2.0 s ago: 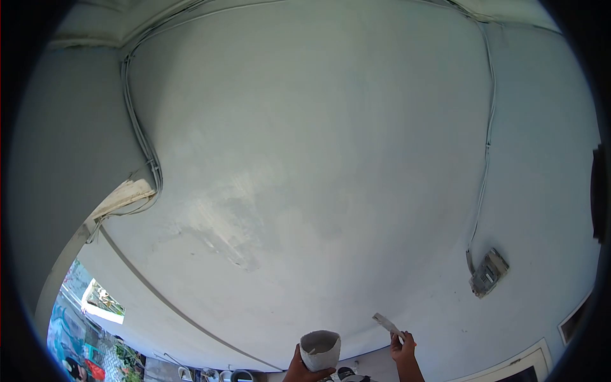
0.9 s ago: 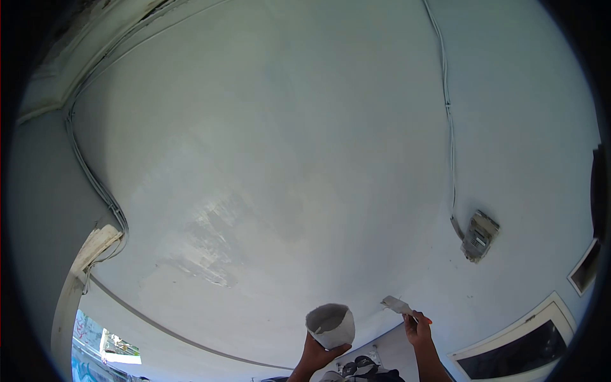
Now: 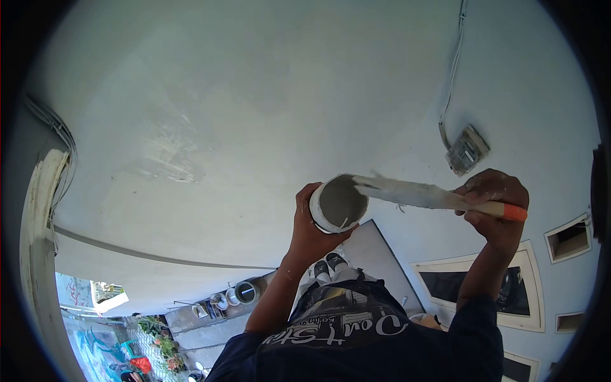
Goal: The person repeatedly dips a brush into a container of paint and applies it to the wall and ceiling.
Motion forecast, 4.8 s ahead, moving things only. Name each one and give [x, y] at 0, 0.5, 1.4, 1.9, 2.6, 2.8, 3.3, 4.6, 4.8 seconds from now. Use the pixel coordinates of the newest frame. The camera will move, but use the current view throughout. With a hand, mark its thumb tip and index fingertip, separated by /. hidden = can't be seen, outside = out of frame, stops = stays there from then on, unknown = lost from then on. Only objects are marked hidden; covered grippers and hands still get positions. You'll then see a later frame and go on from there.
white plastic paint container: [339, 203] [361, 219] [341, 209] [339, 216] [285, 215] [286, 215] [305, 216] [313, 222] [311, 225]
paintbrush with orange-tipped handle: [439, 199] [399, 222] [417, 154] [443, 43] hidden hidden hidden hidden hidden
left hand: [354, 226]/[320, 183] [371, 239]/[345, 191] [367, 235]/[328, 183] [359, 247]/[319, 198] [311, 236]/[274, 210] [310, 235]/[276, 210] [329, 238]/[296, 209] [336, 246]/[302, 216] [335, 247]/[300, 217]
right hand: [460, 224]/[467, 196] [413, 237]/[407, 225] [456, 134]/[444, 128] [476, 65]/[465, 57] unknown

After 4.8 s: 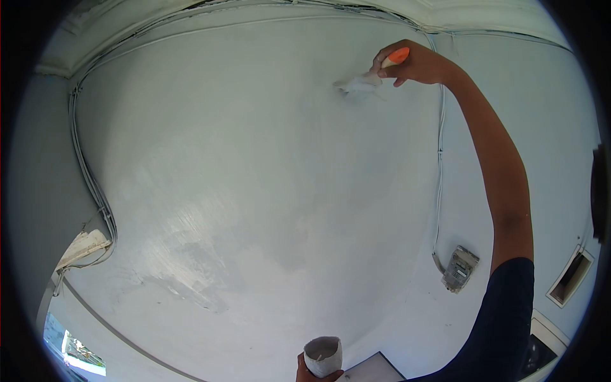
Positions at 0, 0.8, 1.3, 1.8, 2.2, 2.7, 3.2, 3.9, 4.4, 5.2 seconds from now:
white plastic paint container: [324, 355] [326, 353] [326, 358] [325, 360] [322, 359] [325, 363] [324, 365] [313, 368] [316, 367] [324, 365]
paintbrush with orange-tipped handle: [372, 75] [351, 37] [374, 188] [346, 94] [363, 183] [340, 117] [332, 105] [331, 97] [360, 97] [356, 60]
left hand: [344, 370]/[314, 349] [347, 370]/[316, 346] [345, 376]/[315, 349] [345, 377]/[315, 352] [343, 376]/[312, 351] [346, 379]/[314, 356] [346, 381]/[314, 358] outside/[306, 361] outside/[308, 361] [346, 381]/[315, 358]
right hand: [379, 68]/[372, 64] [362, 52]/[361, 50] [382, 186]/[379, 183] [361, 112]/[355, 109] [374, 185]/[369, 181] [355, 128]/[352, 127] [342, 105]/[340, 103] [341, 101]/[337, 99] [365, 98]/[362, 92] [363, 71]/[359, 66]

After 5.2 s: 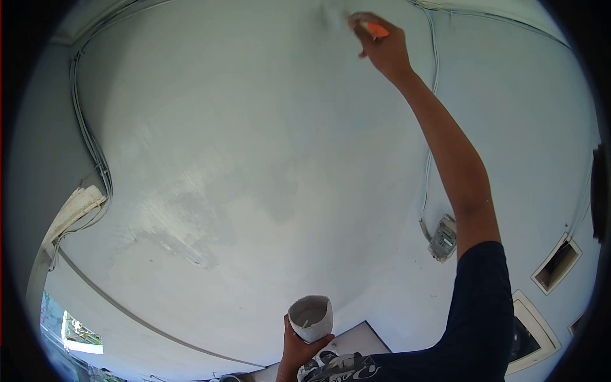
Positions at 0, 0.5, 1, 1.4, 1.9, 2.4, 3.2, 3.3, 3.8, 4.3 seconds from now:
white plastic paint container: [311, 318] [307, 319] [310, 319] [310, 320] [310, 311] [321, 315] [328, 315] [327, 311] [329, 309] [332, 308]
paintbrush with orange-tipped handle: [349, 22] [354, 145] [312, 66] [349, 219] [368, 274] [364, 298] [347, 292] [347, 292] [355, 297] [365, 289]
left hand: [333, 336]/[303, 312] [326, 335]/[298, 309] [332, 336]/[300, 311] [331, 338]/[300, 312] [329, 329]/[298, 302] [335, 331]/[303, 298] [340, 332]/[309, 300] [341, 330]/[308, 298] [340, 327]/[316, 298] [341, 326]/[318, 299]
right hand: [356, 31]/[353, 27] [353, 131]/[353, 133] [320, 72]/[318, 69] [347, 208]/[350, 210] [382, 272]/[380, 269] [384, 309]/[379, 291] [357, 307]/[349, 293] [357, 304]/[348, 292] [362, 305]/[358, 296] [376, 293]/[374, 281]

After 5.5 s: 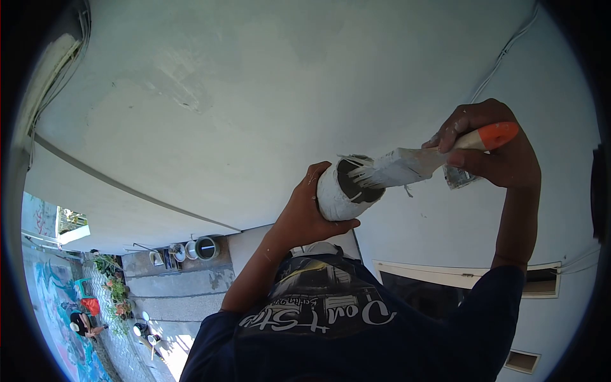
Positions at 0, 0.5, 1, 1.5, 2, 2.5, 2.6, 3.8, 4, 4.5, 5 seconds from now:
white plastic paint container: [348, 188] [353, 190] [343, 180] [334, 174] [329, 172] [290, 152] [288, 149] [297, 169] [311, 176] [314, 183] [322, 193]
paintbrush with orange-tipped handle: [427, 159] [411, 153] [397, 166] [483, 78] hidden hidden hidden hidden outside hidden outside
left hand: [357, 225]/[339, 166] [360, 229]/[342, 163] [355, 220]/[333, 160] [350, 213]/[321, 158] [345, 212]/[317, 160] [309, 185]/[277, 138] [307, 182]/[275, 137] [314, 203]/[288, 154] [326, 215]/[303, 162] [332, 221]/[306, 169] [339, 232]/[314, 175]
right hand: [445, 167]/[443, 148] [421, 166]/[425, 146] [410, 189]/[410, 176] [519, 79]/[511, 76] unknown

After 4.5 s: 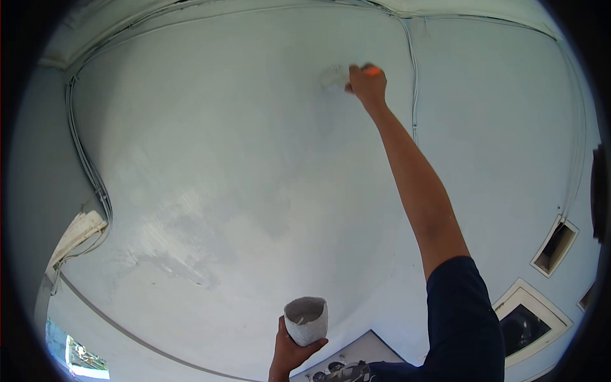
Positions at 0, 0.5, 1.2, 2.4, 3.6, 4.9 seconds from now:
white plastic paint container: [306, 320] [313, 324] [319, 319] [312, 327] [312, 325] [294, 339]
paintbrush with orange-tipped handle: [347, 75] [355, 116] [365, 164] [366, 169] [327, 89] [345, 208]
left hand: [328, 339]/[299, 313] [334, 344]/[304, 315] [338, 339]/[312, 313] [334, 346]/[306, 321] [336, 345]/[309, 318] [317, 356]/[288, 332]
right hand: [354, 68]/[355, 78] [357, 93]/[362, 101] [370, 158]/[373, 165] [366, 153]/[370, 160] [338, 91]/[336, 98] [348, 198]/[351, 204]

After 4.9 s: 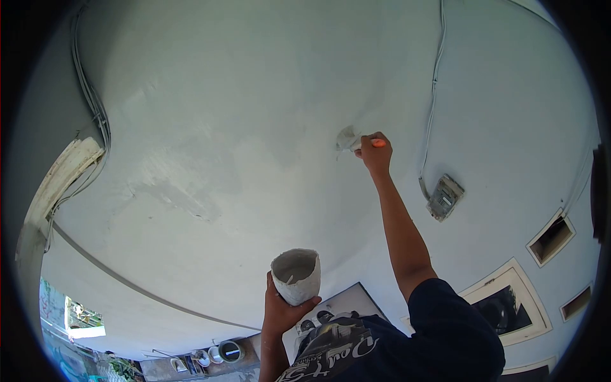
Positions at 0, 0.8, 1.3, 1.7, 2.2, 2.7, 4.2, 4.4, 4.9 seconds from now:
white plastic paint container: [296, 275] [298, 270] [308, 259] [310, 262] [323, 253] [324, 257] [348, 269] stops
paintbrush with orange-tipped handle: [359, 141] [366, 141] [362, 44] [375, 130] [352, 54] [337, 69] [328, 258] [331, 257] [336, 257]
left hand: [320, 297]/[290, 268] [322, 291]/[292, 263] [330, 282]/[301, 252] [334, 285]/[305, 253] [345, 277]/[316, 244] [346, 281]/[315, 248] [368, 283]/[340, 257] stops
right hand: [363, 132]/[365, 138] [371, 131]/[373, 138] [375, 46]/[372, 51] [376, 123]/[376, 128] [356, 54]/[359, 61] [344, 58]/[346, 65] [361, 264]/[348, 265] [363, 257]/[344, 259] [357, 260]/[345, 259]

